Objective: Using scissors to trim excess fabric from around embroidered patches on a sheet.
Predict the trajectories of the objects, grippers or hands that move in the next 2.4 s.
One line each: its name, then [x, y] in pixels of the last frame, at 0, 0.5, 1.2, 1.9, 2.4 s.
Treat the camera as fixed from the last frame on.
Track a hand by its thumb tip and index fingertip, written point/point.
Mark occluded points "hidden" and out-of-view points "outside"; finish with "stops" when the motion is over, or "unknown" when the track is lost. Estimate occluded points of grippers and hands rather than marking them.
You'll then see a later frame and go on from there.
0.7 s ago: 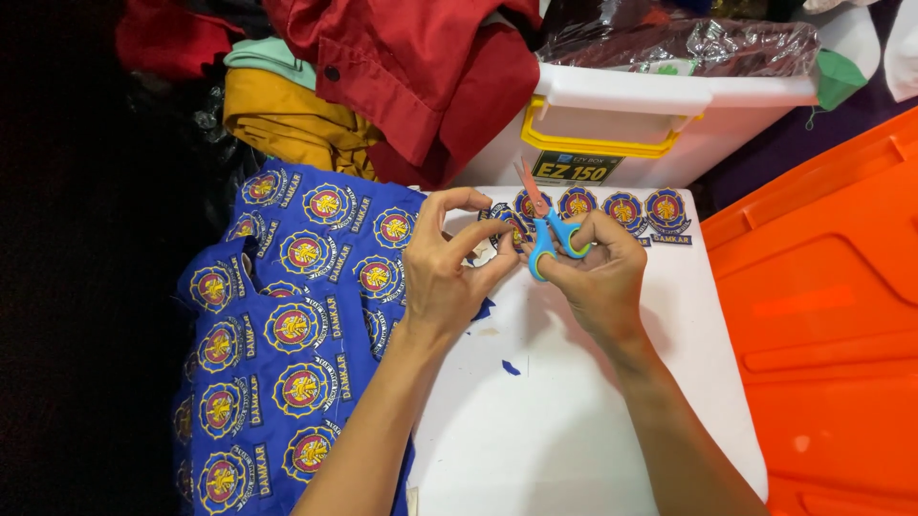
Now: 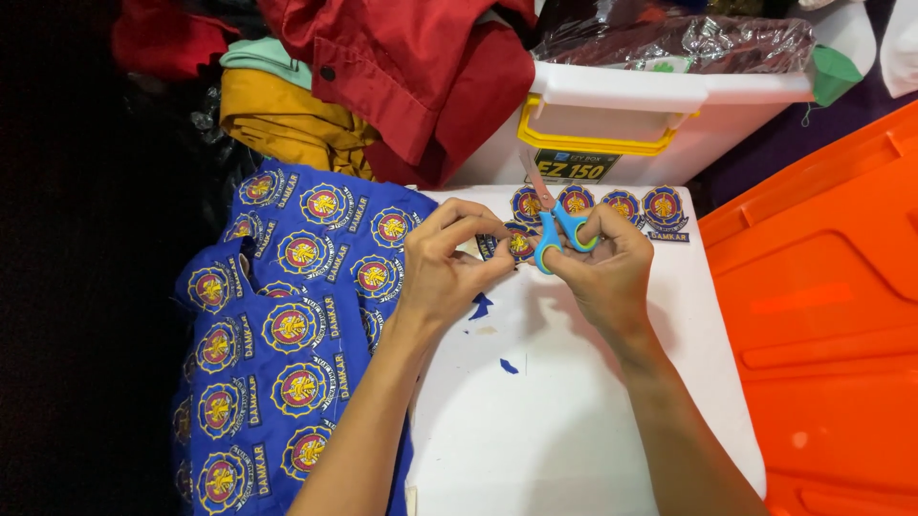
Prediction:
blue-handled scissors: [555, 219] [567, 212] [523, 240] stops
embroidered DAMKAR patch: [509, 242] [511, 230] [486, 197] stops
left hand: [505, 238]/[506, 236] [502, 234]/[487, 206] [477, 208]/[466, 189] [471, 198]/[469, 194] [471, 198]/[473, 197]
right hand: [557, 251]/[588, 254] [564, 245]/[590, 243] [523, 263]/[566, 259] [517, 266]/[559, 260] [516, 266]/[559, 261]

